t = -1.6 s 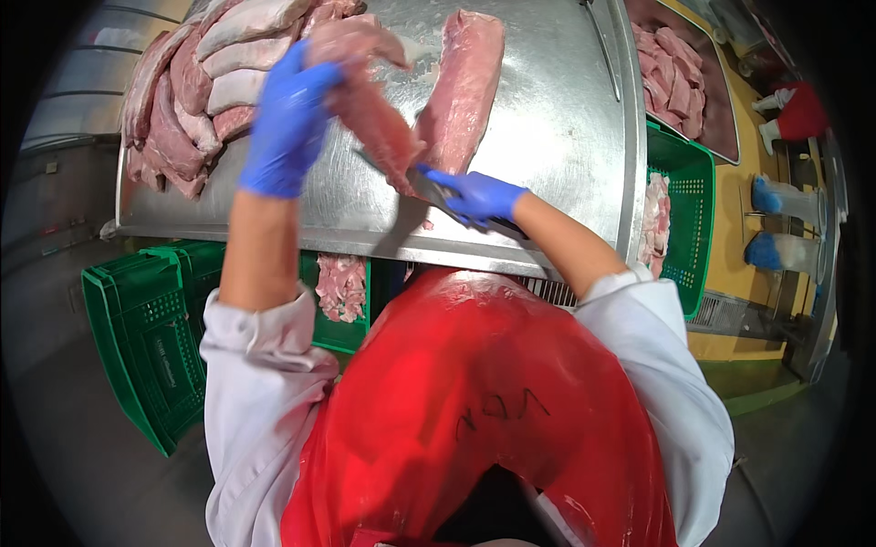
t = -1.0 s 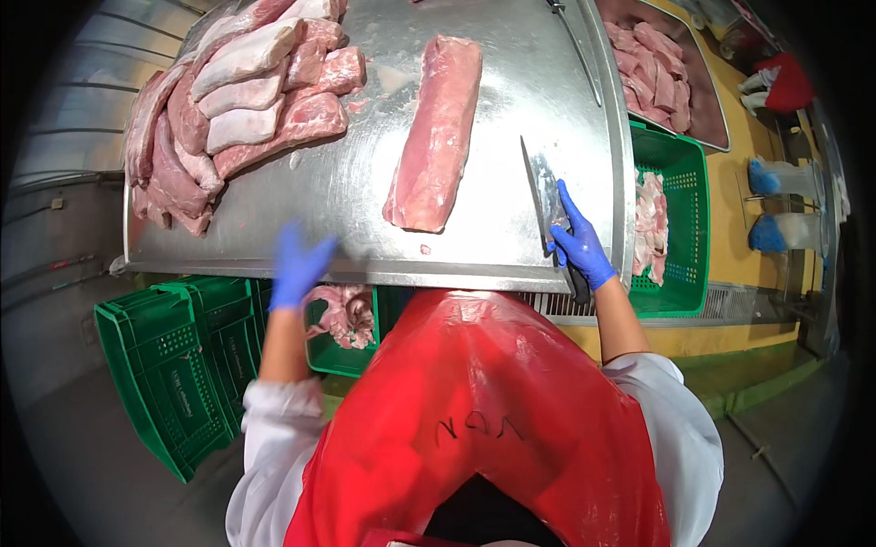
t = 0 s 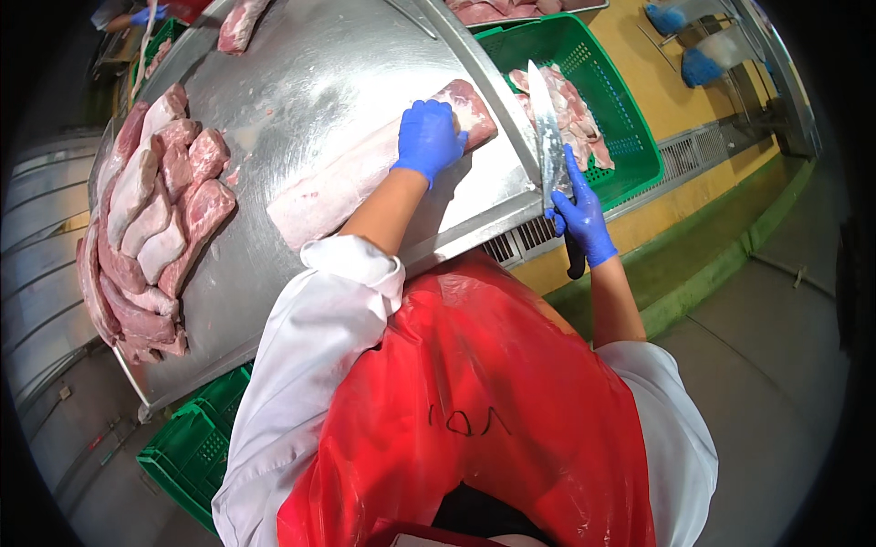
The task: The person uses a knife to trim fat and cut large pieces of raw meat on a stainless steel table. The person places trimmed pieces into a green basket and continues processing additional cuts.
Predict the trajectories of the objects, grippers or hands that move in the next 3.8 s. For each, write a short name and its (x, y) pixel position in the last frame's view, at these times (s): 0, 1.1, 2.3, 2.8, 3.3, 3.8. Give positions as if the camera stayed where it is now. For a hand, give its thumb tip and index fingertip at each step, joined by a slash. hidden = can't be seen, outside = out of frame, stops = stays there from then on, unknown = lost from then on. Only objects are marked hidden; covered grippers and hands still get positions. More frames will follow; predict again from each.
black-handled butcher knife: (554, 164) (505, 116) (465, 170) (462, 138) (555, 191) (440, 118)
long pink pork loin: (376, 167) (389, 163) (365, 148) (362, 152) (362, 170) (356, 168)
left hand: (459, 133)/(447, 123) (442, 128)/(434, 128) (380, 152)/(366, 127) (385, 161)/(373, 125) (443, 155)/(427, 134) (426, 113)/(405, 128)
right hand: (555, 194)/(568, 150) (499, 129)/(518, 88) (460, 177)/(480, 136) (448, 151)/(473, 114) (547, 220)/(576, 175) (438, 132)/(444, 91)

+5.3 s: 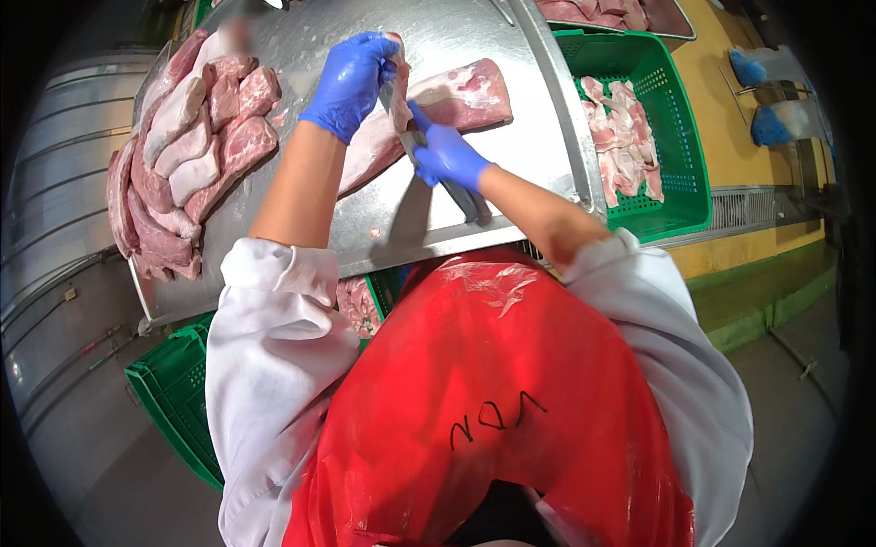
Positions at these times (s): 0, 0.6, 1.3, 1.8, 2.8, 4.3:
black-handled butcher knife: (422, 153) (381, 165) (327, 179) (302, 247) (479, 151) (454, 159)
long pink pork loin: (418, 120) (389, 131) (309, 190) (230, 296) (408, 137) (390, 150)
wide pale fat strip: (394, 79) (334, 97) (225, 190) (213, 251) hidden hidden
left hand: (391, 46)/(394, 50) (303, 38)/(310, 47) (135, 85)/(135, 90) unknown
right hand: (416, 152)/(413, 110) (379, 165)/(365, 122) (329, 199)/(319, 158) (295, 260)/(270, 220) (480, 163)/(486, 118) (455, 174)/(453, 128)

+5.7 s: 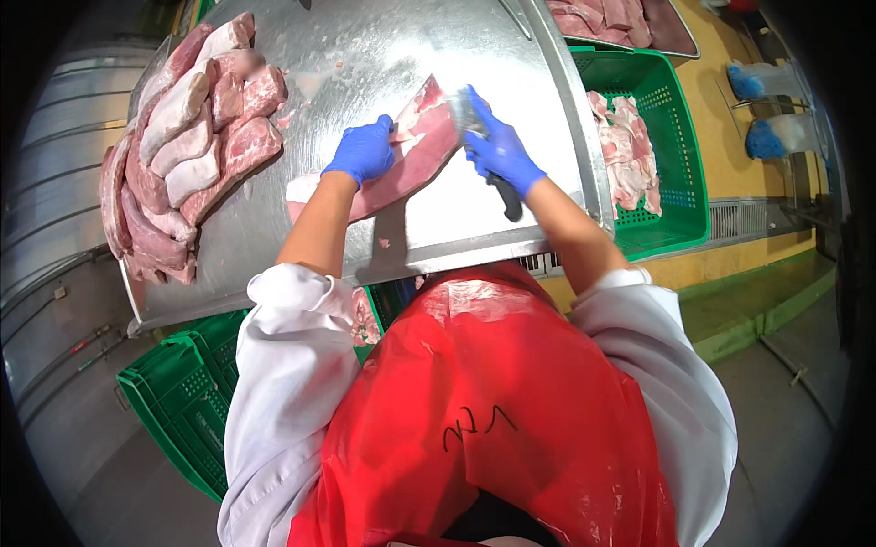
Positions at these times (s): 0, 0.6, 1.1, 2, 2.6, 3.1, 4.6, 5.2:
black-handled butcher knife: (479, 148) (443, 165) (434, 209) (354, 200) (310, 200) (282, 263) (492, 126) (440, 135)
long pink pork loin: (390, 161) (396, 156) (383, 167) (344, 198) (254, 287) (273, 280) (429, 155) (411, 169)
thin fat strip: hidden hidden (382, 130) (301, 161) (222, 222) (209, 206) hidden hidden
left hand: (386, 147)/(380, 125) (404, 106)/(405, 92) (384, 95)/(388, 83) (275, 88)/(279, 82) (138, 138)/(144, 117) unknown
right hand: (470, 139)/(469, 94) (449, 175)/(429, 128) (440, 217)/(423, 171) (359, 218)/(350, 174) (317, 214)/(305, 175) (278, 272)/(250, 240) (488, 139)/(502, 89) (438, 138)/(419, 107)

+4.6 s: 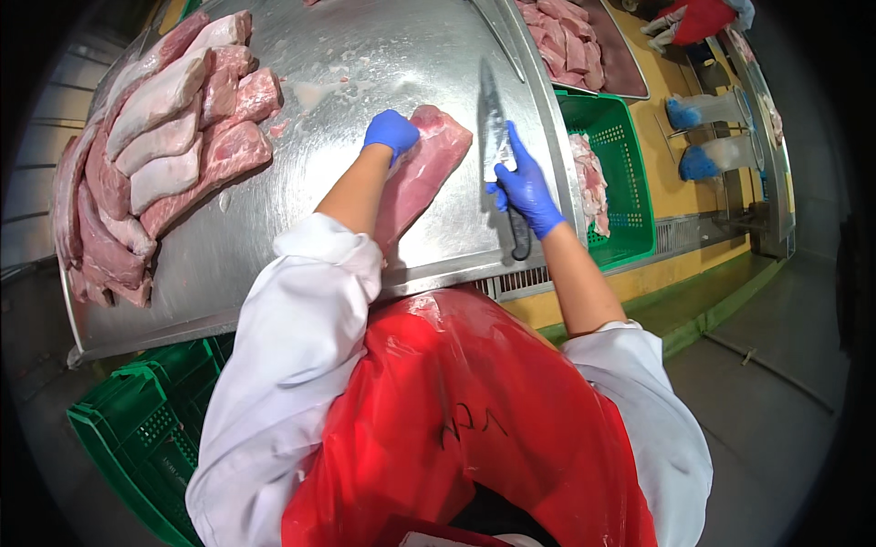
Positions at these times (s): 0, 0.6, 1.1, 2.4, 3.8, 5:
black-handled butcher knife: (500, 157) (446, 160) (426, 149) (422, 221) (302, 305) (424, 123)
long pink pork loin: (413, 181) (397, 192) (392, 192) (386, 205) (357, 220) (389, 196)
long meat and fat strip: hidden hidden hidden (359, 144) (176, 388) hidden
left hand: (419, 132)/(406, 136) (409, 134)/(410, 142) (398, 133)/(399, 137) (357, 124)/(359, 122) (106, 448)/(96, 424) (406, 132)/(400, 137)
right hand: (497, 168)/(511, 126) (446, 163)/(429, 132) (435, 162)/(417, 123) (437, 228)/(407, 192) (313, 310)/(281, 277) (433, 131)/(425, 93)

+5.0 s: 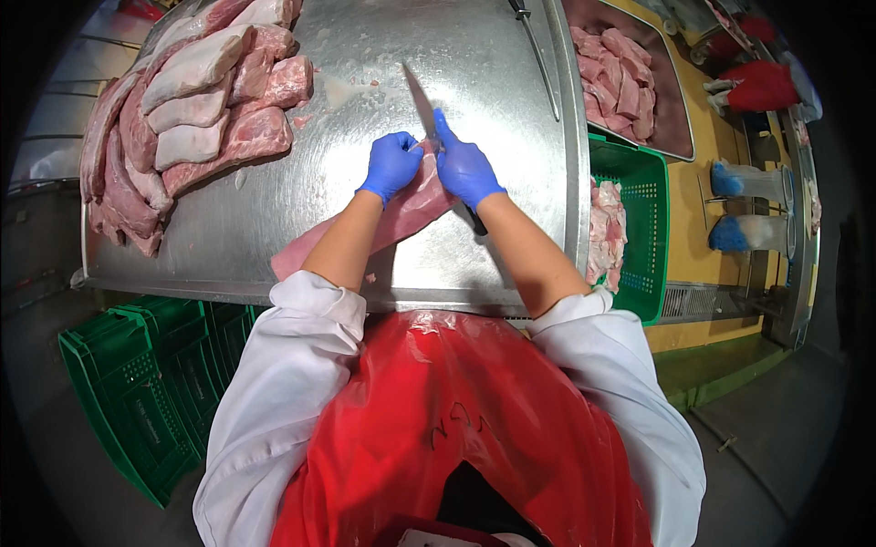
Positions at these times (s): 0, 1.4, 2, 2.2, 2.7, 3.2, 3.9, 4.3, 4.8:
black-handled butcher knife: (438, 144) (439, 243) (328, 292) (379, 255) (393, 263) (501, 290) (572, 274) (537, 261) (499, 287)
long pink pork loin: (390, 212) (387, 212) (370, 220) (370, 220) (365, 210) (425, 152) (583, 73) hidden hidden
fat-capped pork loin: (196, 66) (196, 66) (196, 66) (196, 66) (196, 66) (196, 66) (196, 66) (206, 64) (215, 64)
short pink meat strip: hidden (391, 156) (223, 240) (209, 329) hidden hidden hidden hidden hidden
left hand: (421, 149)/(415, 153) (397, 146)/(400, 148) (172, 234)/(183, 211) (192, 337)/(193, 332) (344, 230)/(334, 196) (408, 96)/(411, 86) (562, 93)/(551, 56) (217, 93)/(210, 53) (215, 94)/(227, 42)
right hand: (445, 154)/(445, 113) (440, 249)/(430, 204) (333, 298)/(311, 269) (388, 275)/(375, 229) (406, 277)/(394, 230) (497, 327)/(520, 282) (557, 297)/(584, 263) (529, 301)/(556, 264) (487, 318)/(522, 285)

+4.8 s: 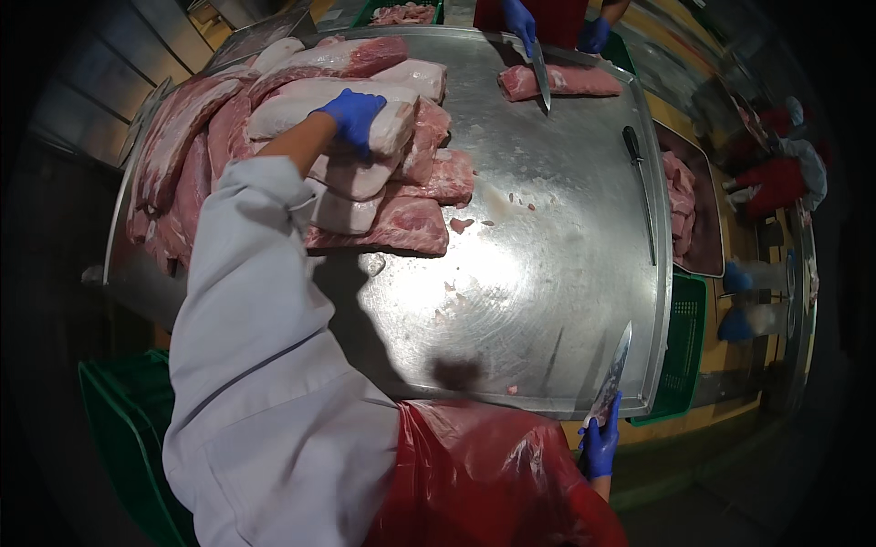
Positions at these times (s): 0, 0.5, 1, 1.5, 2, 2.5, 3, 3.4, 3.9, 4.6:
black-handled butcher knife: (605, 397) (599, 398) (622, 406) (650, 412) (645, 418) (654, 411) (632, 393) (609, 345) (573, 276) (562, 325)
fat-capped pork loin: (335, 112) (310, 192) (421, 343) (459, 268) (450, 246) (551, 299) (490, 259) (476, 254) (502, 270) (512, 277)
left hand: (365, 157)/(382, 100) (347, 270)/(366, 236) (503, 362)/(506, 328) (530, 236)/(527, 212) (527, 213)/(528, 174) (558, 400)/(584, 380) (550, 245)/(542, 208) (533, 226)/(519, 191) (548, 266)/(556, 225) (546, 281)/(551, 244)
right hand: (594, 420)/(622, 394) (589, 421)/(613, 393) (615, 422)/(637, 396) (642, 426)/(663, 405) (638, 433)/(657, 412) (644, 428)/(660, 408) (625, 403)/(640, 378) (603, 358)/(620, 326) (577, 282)/(583, 252) (562, 332)/(570, 296)

